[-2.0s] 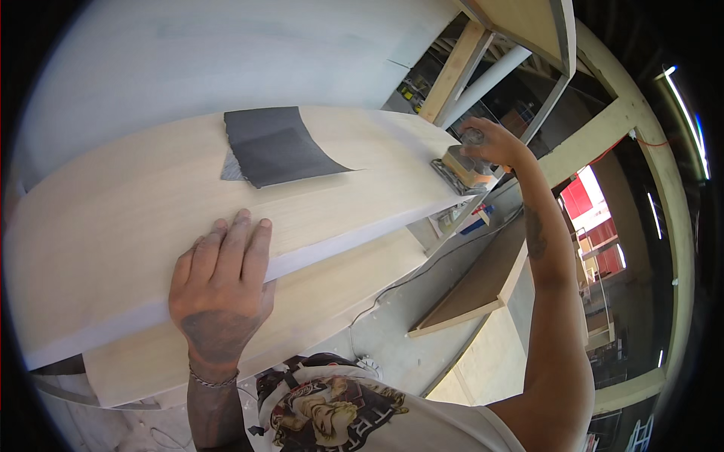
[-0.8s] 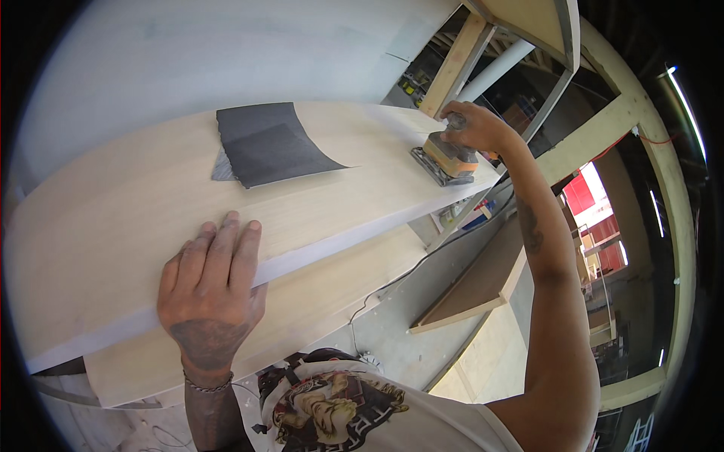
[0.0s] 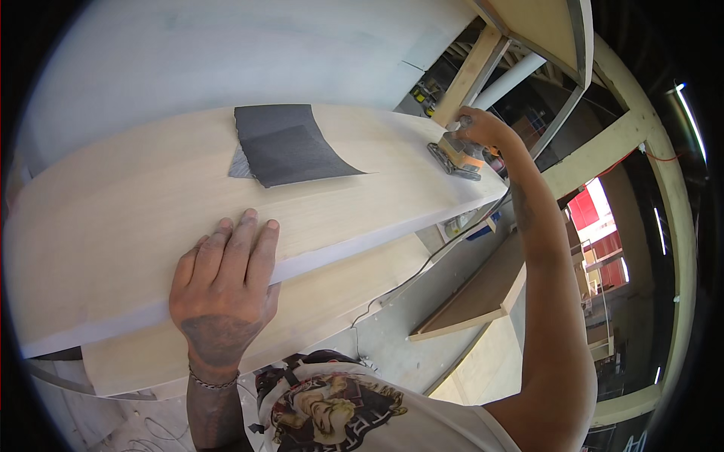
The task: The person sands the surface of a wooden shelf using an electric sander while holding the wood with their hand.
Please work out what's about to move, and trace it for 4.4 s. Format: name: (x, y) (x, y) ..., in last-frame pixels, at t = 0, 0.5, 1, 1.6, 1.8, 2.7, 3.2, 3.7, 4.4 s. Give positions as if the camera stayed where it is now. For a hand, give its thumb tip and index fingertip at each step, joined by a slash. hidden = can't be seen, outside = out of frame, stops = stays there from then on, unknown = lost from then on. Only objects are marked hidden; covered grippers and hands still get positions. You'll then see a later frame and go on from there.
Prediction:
orange and gray electric sander: (458, 153) (444, 149) (460, 168) (442, 155) (440, 153) (440, 149) (436, 147) stops
left hand: (256, 264)/(265, 225) (257, 258)/(267, 218) (250, 246)/(262, 215) (290, 302)/(298, 274) (310, 318)/(316, 293) (306, 347)/(311, 322) (283, 317)/(280, 289) (284, 316)/(279, 286) (272, 288)/(269, 260)
right hand: (453, 136)/(453, 118) (442, 132)/(442, 114) (463, 154)/(460, 133) (440, 141)/(438, 124) (437, 141)/(435, 125) (434, 137)/(435, 123) (433, 138)/(434, 125) (430, 137)/(429, 124) (428, 138)/(427, 126)

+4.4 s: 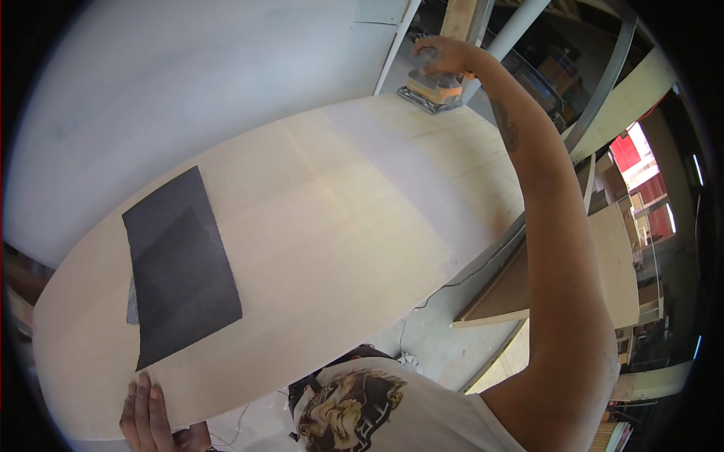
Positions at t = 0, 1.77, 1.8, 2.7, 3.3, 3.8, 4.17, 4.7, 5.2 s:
left hand: (180, 408)/(149, 385) (194, 383)/(166, 356) (194, 382)/(166, 355) (216, 394)/(187, 366) (184, 361)/(156, 331) (205, 368)/(174, 339) (211, 370)/(181, 340) (197, 351)/(167, 322) (217, 367)/(190, 337)

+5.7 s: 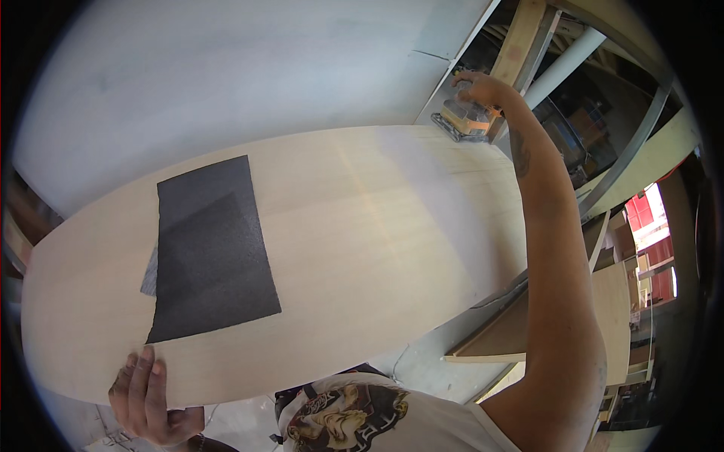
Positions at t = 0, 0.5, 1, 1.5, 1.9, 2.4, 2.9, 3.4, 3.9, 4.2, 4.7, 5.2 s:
orange and gray electric sander: (464, 116) (490, 139) (517, 169) (499, 143) (502, 141) (504, 139) (502, 139) (510, 152) (498, 142) (489, 135) stops
left hand: (181, 393)/(152, 359) (122, 369)/(100, 339) (125, 368)/(109, 341) (130, 373)/(114, 350) (136, 379)/(122, 354) (137, 380)/(121, 352) (140, 381)/(124, 355) (139, 356)/(126, 329) (142, 358)/(130, 329) (141, 354)/(127, 326) stops
right hand: (459, 99)/(453, 86) (487, 118)/(483, 100) (515, 138)/(517, 137) (499, 109)/(501, 113) (501, 106)/(503, 111) (501, 106)/(505, 112) (501, 104)/(502, 113) (511, 128)/(516, 126) (498, 111)/(501, 114) (488, 102)/(492, 110) stops

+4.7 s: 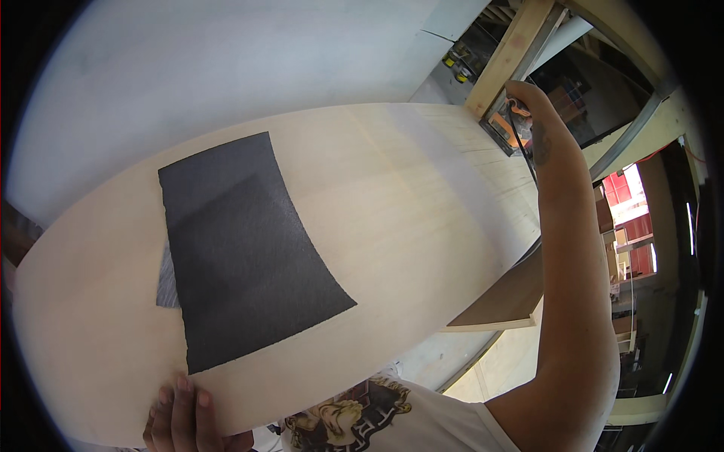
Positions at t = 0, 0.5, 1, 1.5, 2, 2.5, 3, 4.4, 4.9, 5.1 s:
orange and gray electric sander: (503, 128) (506, 128) (503, 130) (506, 132) (490, 117) (487, 115) (484, 112) (470, 105) (458, 97) (458, 96)
left hand: (225, 409)/(191, 390) (222, 411)/(191, 387) (223, 408)/(196, 387) (196, 386)/(177, 356) (203, 390)/(184, 365) (215, 393)/(191, 370) (223, 392)/(195, 368) (223, 390)/(201, 368) (234, 385)/(201, 366) (231, 383)/(199, 363)
right hand: (505, 94)/(507, 102) (503, 95)/(507, 102) (503, 100)/(506, 105) (512, 121)/(511, 92) (499, 109)/(491, 79) (494, 106)/(485, 77) (491, 103)/(483, 76) (472, 94)/(466, 69) (454, 85)/(453, 64) (455, 84)/(453, 63)

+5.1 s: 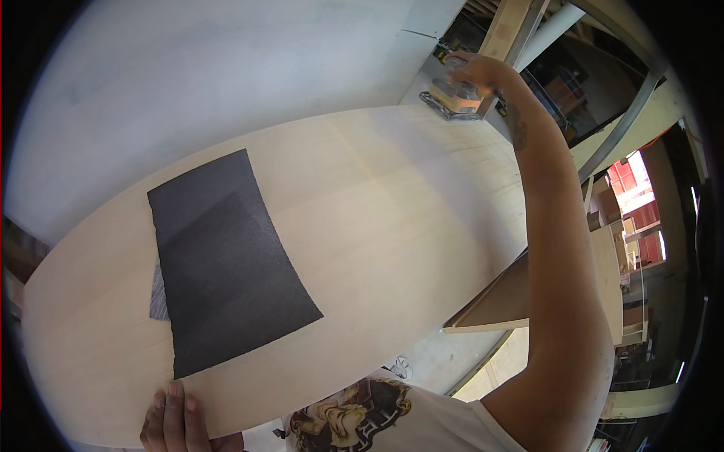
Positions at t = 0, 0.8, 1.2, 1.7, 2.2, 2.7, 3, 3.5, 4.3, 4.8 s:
orange and gray electric sander: (454, 94) (472, 115) (475, 115) (473, 116) (474, 116) (459, 110) (457, 109) (459, 108) (465, 113) (491, 130)
left hand: (217, 410)/(183, 394) (225, 399)/(187, 383) (225, 398)/(186, 382) (229, 405)/(190, 382) (241, 405)/(205, 389) (342, 393)/(303, 377) (312, 373)/(283, 355) (302, 347)/(272, 329) (235, 394)/(211, 373) (157, 398)/(136, 373)
right hand: (448, 82)/(445, 59) (468, 103)/(462, 72) (471, 103)/(467, 75) (474, 103)/(468, 77) (478, 104)/(467, 78) (458, 97)/(451, 74) (455, 95)/(450, 73) (459, 97)/(453, 78) (469, 97)/(462, 75) (487, 94)/(496, 99)

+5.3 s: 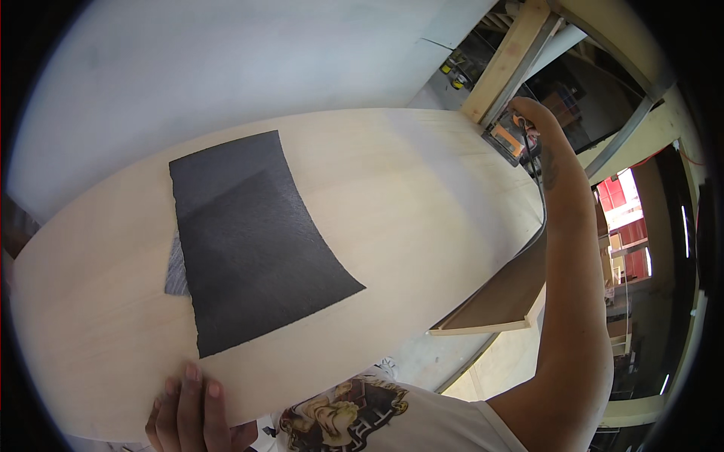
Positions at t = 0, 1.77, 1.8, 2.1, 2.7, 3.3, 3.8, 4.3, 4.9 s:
orange and gray electric sander: (507, 137) (505, 138) (505, 137) (508, 140) (502, 139) (486, 120) (492, 130) (538, 172) (532, 179)
left hand: (225, 403)/(203, 379) (270, 393)/(254, 370) (270, 393)/(254, 371) (274, 391)/(268, 368) (276, 407)/(271, 383) (307, 394)/(296, 374) (294, 379)/(276, 358) (280, 373)/(271, 355) (286, 368)/(287, 349)
right hand: (508, 108)/(515, 114) (506, 108)/(507, 117) (507, 107)/(508, 117) (512, 112)/(513, 119) (507, 122)/(498, 109) (489, 105)/(478, 93) (497, 115)/(485, 102) (543, 154)/(536, 142) (539, 160)/(531, 146)

